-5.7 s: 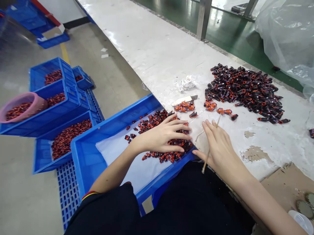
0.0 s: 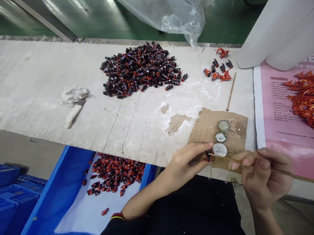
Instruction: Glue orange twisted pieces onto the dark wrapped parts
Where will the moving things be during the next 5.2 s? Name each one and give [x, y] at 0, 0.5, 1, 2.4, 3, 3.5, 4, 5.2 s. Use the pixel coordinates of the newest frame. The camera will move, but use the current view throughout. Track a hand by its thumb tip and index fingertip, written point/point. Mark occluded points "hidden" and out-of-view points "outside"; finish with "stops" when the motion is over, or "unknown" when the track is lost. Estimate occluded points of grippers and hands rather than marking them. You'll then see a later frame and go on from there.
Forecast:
long wooden glue stick: [265, 168] [261, 170] [258, 169] outside [276, 212] [256, 210] [248, 198] [256, 216]
dark wrapped part: [209, 156] [208, 156] [209, 154] [206, 152] [214, 151] [219, 156] [224, 163] [218, 166]
orange twisted piece: hidden hidden hidden hidden [230, 155] [227, 160] [224, 165] [223, 169]
left hand: [209, 162]/[216, 147] [209, 162]/[216, 149] [209, 163]/[215, 148] [206, 158]/[214, 148] [214, 160]/[226, 146] [222, 176]/[250, 173] [236, 180]/[243, 170] [242, 193]/[205, 174]
right hand: [255, 159]/[259, 156] [256, 162]/[260, 157] [256, 162]/[256, 158] [289, 109]/[297, 108] [235, 161]/[234, 160] [228, 168]/[232, 180] [230, 170]/[226, 171] [226, 175]/[222, 175]

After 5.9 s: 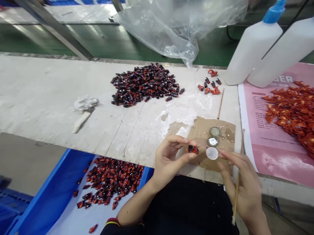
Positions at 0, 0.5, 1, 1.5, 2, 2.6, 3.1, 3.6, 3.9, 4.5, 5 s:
long wooden glue stick: [238, 180] [252, 179] [265, 179] [260, 172] [254, 164] [249, 163] [249, 163] [248, 163] [285, 174] [294, 125] [243, 197]
dark wrapped part: [191, 149] [142, 123] stops
orange twisted piece: [195, 151] [144, 124] stops
dark wrapped part: hidden hidden [136, 115] [181, 150] [204, 160] [203, 160] [203, 159] [202, 159] [202, 158] [202, 158] [206, 156]
left hand: [197, 154]/[189, 146] [123, 111]/[126, 109] [139, 117]/[138, 113] [186, 157]/[185, 146] [209, 169]/[204, 158] [208, 170]/[203, 159] [208, 169]/[202, 159] [208, 169]/[201, 158] [207, 167]/[201, 157] [207, 166]/[201, 157] [207, 161]/[207, 153]

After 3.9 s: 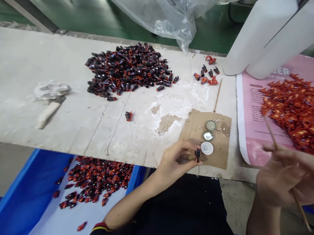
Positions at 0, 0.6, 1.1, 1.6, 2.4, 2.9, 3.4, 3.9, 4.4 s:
long wooden glue stick: [285, 171] [286, 118] [241, 195] [229, 189] [223, 191] [222, 188] [222, 188] [224, 201] [230, 207]
dark wrapped part: [198, 155] [198, 155] [203, 153] [204, 158] [206, 167] [204, 167] [204, 168] [205, 172] [205, 172]
orange twisted piece: hidden hidden [216, 160] [214, 164] [207, 170] [205, 170] [204, 170] [209, 174] [210, 176]
left hand: [202, 164]/[197, 154] [203, 163]/[197, 153] [203, 157]/[204, 150] [204, 172]/[217, 170] [214, 178]/[211, 164] [214, 181]/[211, 166] [211, 176]/[213, 173] [217, 187]/[201, 174] [218, 193]/[201, 172]
right hand: [295, 166]/[287, 153] [263, 115]/[266, 115] [218, 164]/[218, 172] [210, 166]/[211, 174] [209, 168]/[209, 173] [209, 168]/[208, 175] [208, 168]/[209, 173] [206, 173]/[202, 162] [209, 177]/[205, 173]

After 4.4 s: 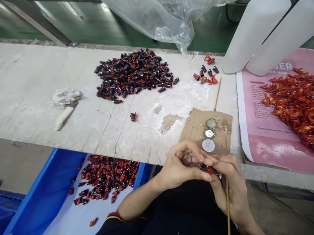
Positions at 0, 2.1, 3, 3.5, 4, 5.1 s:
long wooden glue stick: [228, 199] [243, 162] [251, 158] [253, 159] [247, 159] [246, 157]
dark wrapped part: [204, 166] hidden [110, 140] stops
orange twisted piece: [208, 170] hidden [112, 140] stops
dark wrapped part: hidden [122, 121] [191, 148] [199, 152] [201, 153] [199, 155]
left hand: [215, 184]/[199, 165] [125, 123]/[121, 114] [200, 158]/[200, 142] [208, 164]/[207, 146] [207, 165]/[208, 148] [209, 171]/[205, 151]
right hand: [208, 171]/[204, 167] [243, 160]/[244, 148] [255, 151]/[253, 146] [262, 152]/[260, 148] [247, 151]/[244, 148] [241, 150]/[237, 148]

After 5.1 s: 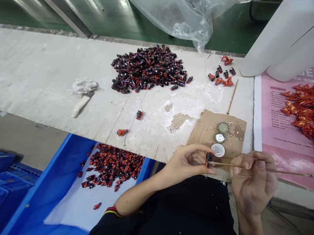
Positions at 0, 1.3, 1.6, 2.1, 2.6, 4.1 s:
long wooden glue stick: [262, 169] [256, 168] [257, 169] [260, 170] outside [312, 183]
dark wrapped part: [209, 159] [209, 158] [208, 158] [208, 157] [201, 152] [208, 153]
left hand: [219, 177]/[215, 156] [218, 174]/[215, 154] [217, 173]/[216, 155] [217, 172]/[215, 154] [209, 162]/[208, 147] [218, 163]/[216, 147]
right hand: [257, 160]/[252, 157] [251, 158]/[249, 155] [253, 160]/[251, 158] [255, 160]/[255, 158] outside [283, 145]/[281, 144]

